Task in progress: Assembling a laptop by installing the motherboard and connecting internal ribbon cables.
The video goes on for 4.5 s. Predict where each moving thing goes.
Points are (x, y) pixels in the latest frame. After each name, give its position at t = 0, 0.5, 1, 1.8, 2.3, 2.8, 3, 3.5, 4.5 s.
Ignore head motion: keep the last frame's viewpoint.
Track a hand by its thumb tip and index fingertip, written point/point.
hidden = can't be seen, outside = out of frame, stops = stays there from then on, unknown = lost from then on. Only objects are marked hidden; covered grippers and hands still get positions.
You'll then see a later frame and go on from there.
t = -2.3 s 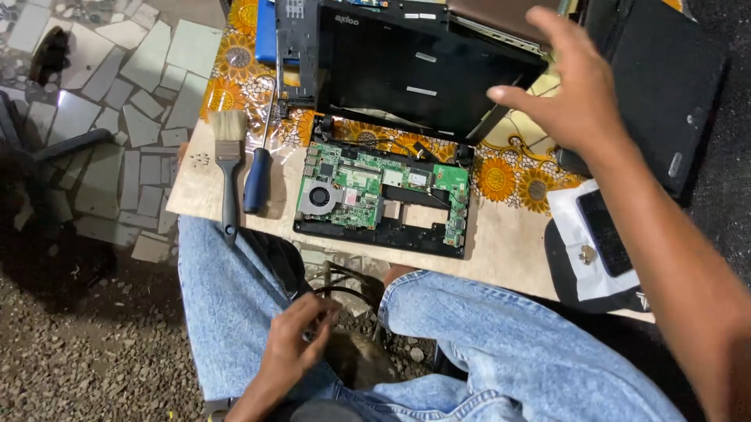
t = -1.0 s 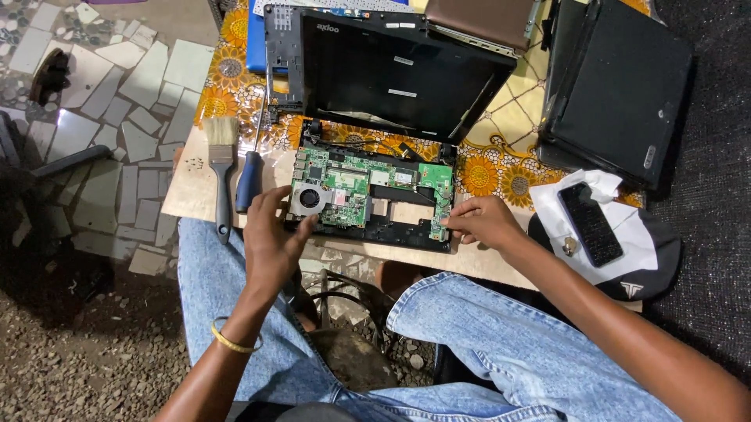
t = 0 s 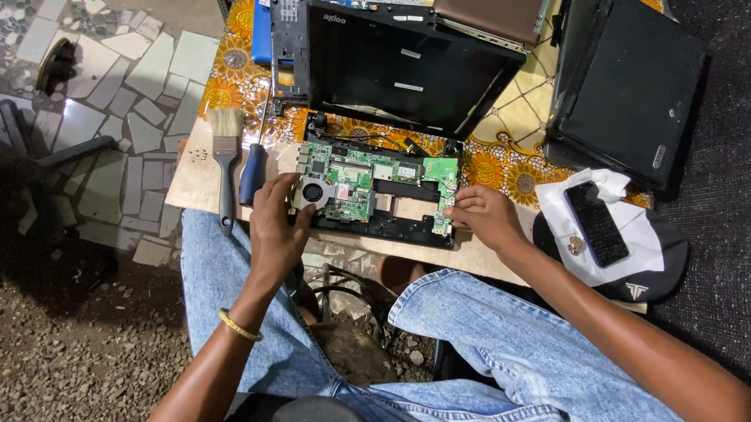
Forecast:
left hand: (311, 208)/(299, 177) (307, 207)/(296, 176) (301, 203)/(286, 170) (283, 218)/(285, 165) (292, 215)/(313, 189) (298, 194)/(316, 183) (299, 198)/(323, 190) (294, 216)/(331, 204) (289, 178)/(320, 176)
right hand: (445, 213)/(456, 200) (450, 204)/(457, 195) (457, 204)/(454, 186) (465, 204)/(468, 190) (464, 208)/(461, 193) (466, 201)/(463, 191) (469, 201)/(468, 190) (463, 204)/(467, 193) (470, 203)/(469, 194)

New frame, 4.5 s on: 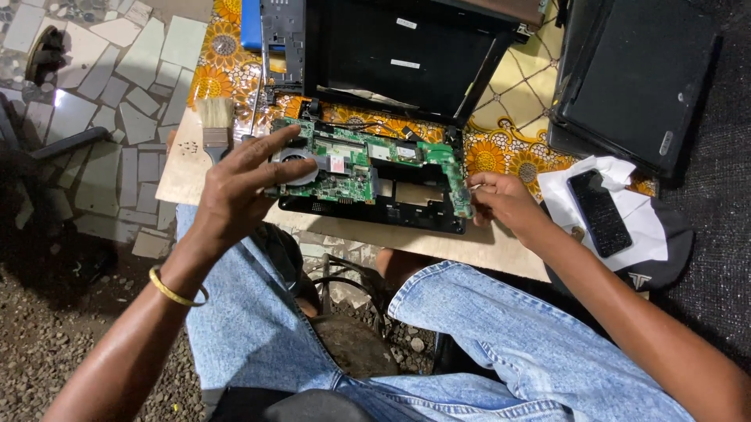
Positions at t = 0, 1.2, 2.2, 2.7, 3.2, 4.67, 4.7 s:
green laptop motherboard with fan: (367, 166) (373, 149) (377, 157) (374, 155) (370, 169) (354, 172) (354, 172)
left hand: (279, 173)/(312, 171) (294, 134)/(323, 123) (290, 137)/(303, 139) (296, 131)/(308, 131) (296, 139)/(304, 145) (284, 131)/(272, 153) (282, 130)/(270, 152)
right hand: (469, 195)/(468, 185) (469, 170)/(465, 164) (460, 188)/(453, 154) (464, 200)/(474, 177) (453, 212)/(457, 217) (445, 200)/(444, 220) (446, 199)/(443, 218)

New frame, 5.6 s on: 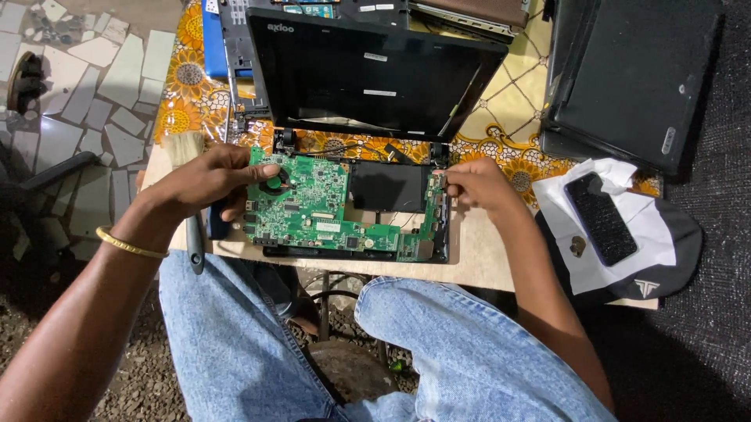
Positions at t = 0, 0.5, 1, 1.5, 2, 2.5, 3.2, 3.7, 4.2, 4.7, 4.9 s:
green laptop motherboard with fan: (341, 205) (343, 205) (346, 205) (346, 203) (349, 195) stops
left hand: (272, 171)/(252, 194) (274, 172)/(255, 191) (277, 173)/(261, 191) (278, 169)/(262, 192) (280, 157)/(266, 179) (279, 152)/(261, 174) (289, 164)/(276, 185) (286, 165)/(278, 186) (275, 153)/(281, 170) (285, 156)/(275, 152) (283, 161)/(269, 152)
right hand: (447, 179)/(442, 181) (440, 157)/(434, 163) (423, 162)/(423, 159) (457, 181)/(455, 172) (445, 203)/(450, 189) (448, 202)/(451, 188) (446, 202)/(455, 188) (445, 201)/(452, 195) stops

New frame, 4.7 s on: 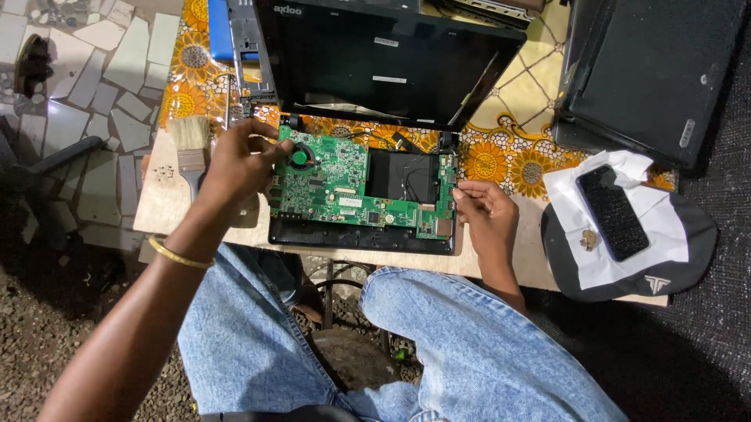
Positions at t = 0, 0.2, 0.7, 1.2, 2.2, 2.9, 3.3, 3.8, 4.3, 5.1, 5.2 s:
left hand: (292, 143)/(281, 138) (290, 148)/(276, 138) (288, 159)/(280, 138) (285, 160)/(278, 134) (290, 167)/(279, 144) (285, 165)/(277, 146) (286, 167)/(277, 146) (285, 174)/(276, 156) (278, 168)/(275, 156) stops
right hand: (454, 192)/(461, 185) (453, 193)/(461, 186) (453, 192)/(461, 186) (453, 192)/(461, 186) (346, 157)/(365, 142) (307, 154)/(311, 139) (303, 154)/(306, 141) (303, 154)/(306, 141) (321, 148)/(339, 140) (338, 145)/(356, 152) (337, 142)/(354, 150)

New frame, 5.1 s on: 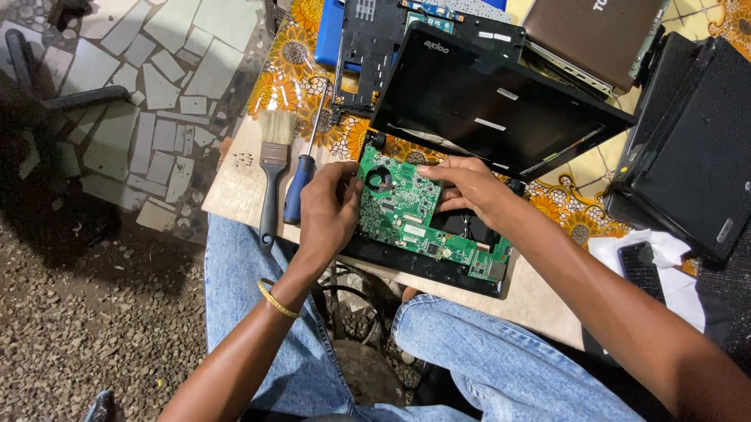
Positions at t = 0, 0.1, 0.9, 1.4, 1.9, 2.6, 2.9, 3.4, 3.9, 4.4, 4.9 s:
left hand: (355, 177)/(355, 164) (356, 178)/(355, 164) (359, 177)/(358, 158) (368, 179)/(364, 158) (358, 193)/(355, 173) (352, 214)/(352, 189) (344, 229)/(343, 197) (333, 247)/(327, 207) (337, 243)/(332, 210) (368, 242)/(353, 210) (368, 242)/(357, 214)
right hand: (420, 171)/(430, 179) (420, 168)/(428, 177) (408, 188)/(407, 176) (401, 188)/(397, 168) (410, 179)/(411, 165) (401, 180)/(405, 168) (402, 180)/(406, 168) (403, 187)/(404, 177) (401, 184)/(402, 176) (397, 177)/(398, 170) (397, 180)/(399, 168)

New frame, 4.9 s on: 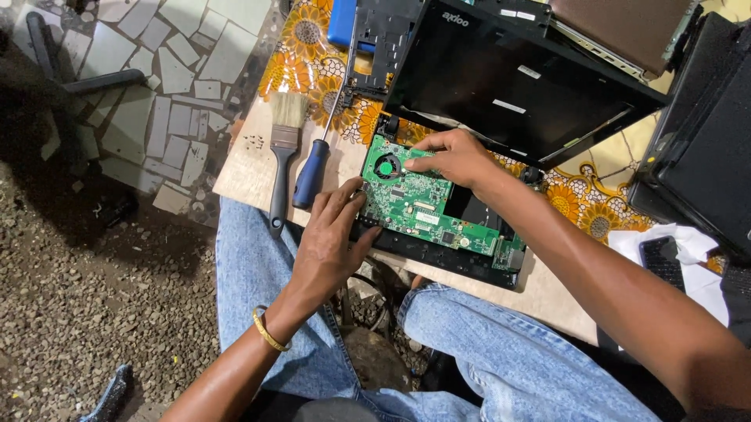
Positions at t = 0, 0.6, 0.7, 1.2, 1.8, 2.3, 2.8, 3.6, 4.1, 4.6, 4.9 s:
left hand: (378, 228)/(367, 199) (378, 228)/(367, 200) (378, 226)/(367, 200) (378, 224)/(366, 196) (358, 220)/(358, 180) (403, 241)/(407, 211) (456, 265)/(471, 234) (462, 261)/(470, 243) (447, 243)/(460, 223) (447, 245)/(462, 230) (454, 252)/(474, 222)
right hand: (409, 166)/(411, 154) (409, 167)/(429, 156) (409, 167)/(429, 154) (426, 188)/(454, 165) (427, 181)/(457, 160) (421, 197)/(450, 169) (520, 211)/(540, 214) (502, 251)/(525, 255) (499, 245)/(525, 255) stops

